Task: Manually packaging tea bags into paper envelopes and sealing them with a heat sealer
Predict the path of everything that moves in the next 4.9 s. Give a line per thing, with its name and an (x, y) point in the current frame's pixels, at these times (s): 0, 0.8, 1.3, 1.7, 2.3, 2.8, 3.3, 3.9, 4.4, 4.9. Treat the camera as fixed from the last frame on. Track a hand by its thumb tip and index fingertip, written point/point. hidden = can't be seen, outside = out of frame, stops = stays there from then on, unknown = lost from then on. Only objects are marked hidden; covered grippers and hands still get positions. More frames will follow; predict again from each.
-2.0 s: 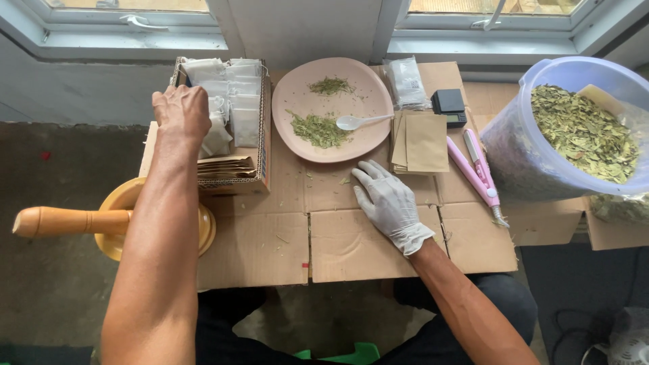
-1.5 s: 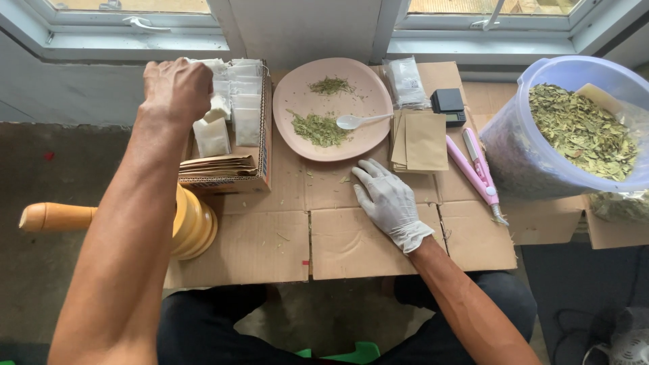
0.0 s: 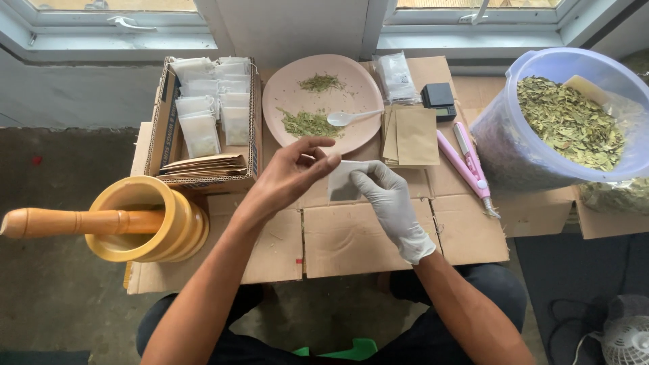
white tea bag with string: (345, 181) (353, 187) (344, 194) (346, 196) (325, 191) (327, 192) (331, 196) (324, 207) stops
pink heat sealer: (467, 162) (467, 162) (467, 162) (467, 162) (461, 158) (463, 165) (438, 198) (359, 200) stops
left hand: (340, 161)/(331, 144) (292, 172)/(293, 174) (347, 221)/(331, 171) (342, 212)/(314, 160) (321, 207)/(297, 151) (321, 207)/(307, 146) (326, 209)/(307, 152) (322, 217)/(319, 158) (324, 218)/(322, 159) (328, 220)/(319, 161)
right hand: (349, 175)/(350, 171) (358, 174)/(355, 174) (343, 179)/(343, 179) (355, 172)/(355, 173) (451, 176)/(484, 149) (456, 178)/(484, 153) (439, 216)/(426, 190) (350, 213)/(351, 187) (349, 207)/(351, 191) (352, 209)/(352, 194)

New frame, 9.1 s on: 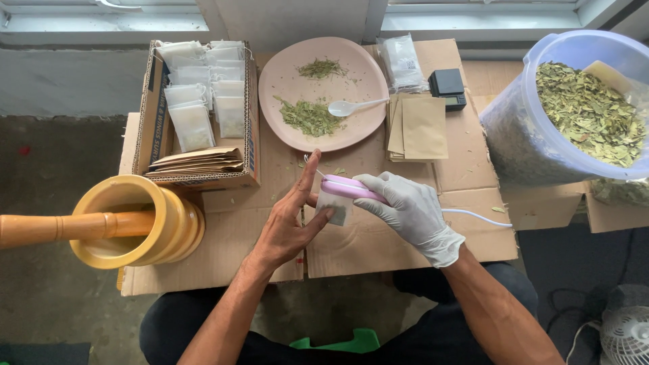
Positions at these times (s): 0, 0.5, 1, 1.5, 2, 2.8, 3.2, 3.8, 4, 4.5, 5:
pink heat sealer: (359, 190) (360, 189) (360, 190) (362, 190) (363, 191) (363, 191) (368, 190) (486, 147) (481, 154) (471, 157) (471, 158)
right hand: (359, 200)/(359, 180) (359, 200)/(359, 179) (359, 201)/(360, 180) (360, 202)/(360, 180) (359, 202)/(359, 180) (359, 202)/(360, 180) (362, 203)/(361, 176) (468, 162)/(497, 138) (462, 163)/(496, 142) (455, 163)/(489, 139) (454, 161)/(487, 140)

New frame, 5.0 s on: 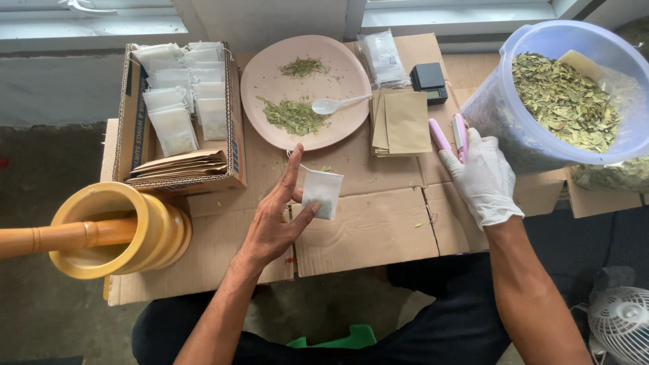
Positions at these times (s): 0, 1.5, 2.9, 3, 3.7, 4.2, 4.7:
white tea bag with string: (321, 195) (321, 197) (326, 203) (328, 205) (388, 154) (359, 195) (359, 212)
brown paper envelope: (408, 123) (414, 119) (325, 189) (325, 198) (310, 195) (316, 206) (317, 201)
left hand: (316, 208)/(299, 152) (316, 210)/(298, 155) (319, 214)/(310, 161) (321, 217)/(314, 164) (295, 207)/(255, 146) (282, 210)/(233, 146) (299, 210)/(283, 160)
right hand: (439, 152)/(470, 131) (427, 111)/(431, 93) (338, 191)/(338, 162) (331, 197)/(332, 174) (395, 147)/(391, 123) (353, 180)/(342, 183) (342, 202)/(341, 202)

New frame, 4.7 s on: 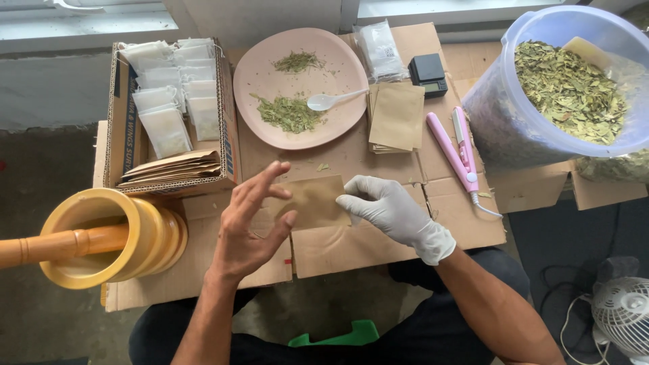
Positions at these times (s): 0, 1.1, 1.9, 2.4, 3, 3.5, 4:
white tea bag with string: (357, 213) (364, 223) (360, 230) hidden hidden hidden hidden
brown paper envelope: (312, 203) (323, 218) (324, 220) (330, 230) (332, 233) (333, 235) (326, 245)
left hand: (294, 213)/(276, 163) (337, 234)/(345, 202) (328, 239)/(335, 184) (341, 250)/(347, 187) (347, 260)/(344, 187) (356, 271)/(344, 190) (321, 201)/(324, 200)
right hand: (340, 203)/(338, 203) (339, 213)/(346, 214) (344, 211)/(340, 208) (340, 228)/(333, 213) (346, 237)/(336, 222) (356, 238)/(316, 216) (335, 247)/(306, 217)

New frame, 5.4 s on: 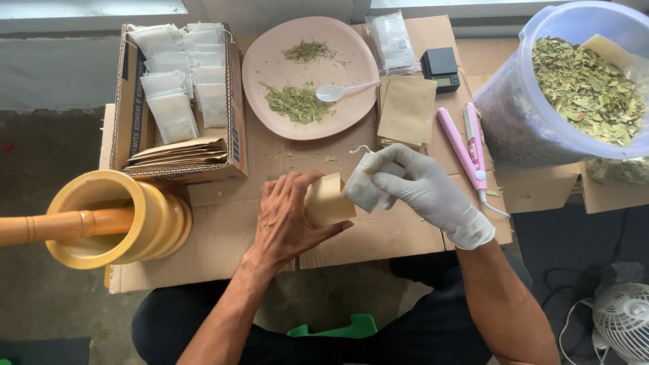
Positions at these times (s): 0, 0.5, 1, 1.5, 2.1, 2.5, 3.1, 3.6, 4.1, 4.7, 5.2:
white tea bag with string: (366, 185) (361, 172) (362, 176) (362, 176) (361, 169) (355, 173) (348, 175) (348, 176) (346, 177) (336, 181) hidden
brown paper envelope: (322, 202) (324, 198) (323, 198) (324, 198) (325, 197) (323, 195) (316, 195) stops
left hand: (346, 228)/(321, 174) (349, 224)/(318, 168) (345, 220)/(316, 170) (345, 218)/(316, 169) (347, 218)/(316, 167) (348, 214)/(313, 166) (343, 212)/(306, 166) (341, 209)/(305, 166) (339, 201)/(307, 163) (330, 199)/(307, 166) (339, 204)/(320, 168)
right hand: (366, 179)/(365, 165) (364, 170)/(371, 126) (351, 184)/(349, 153) (352, 183)/(356, 173) (356, 182)/(362, 172) (350, 186)/(357, 174) (350, 183)/(364, 167) (341, 185)/(339, 156) (345, 187)/(342, 180) (340, 190)/(335, 184) (328, 211)/(322, 193)

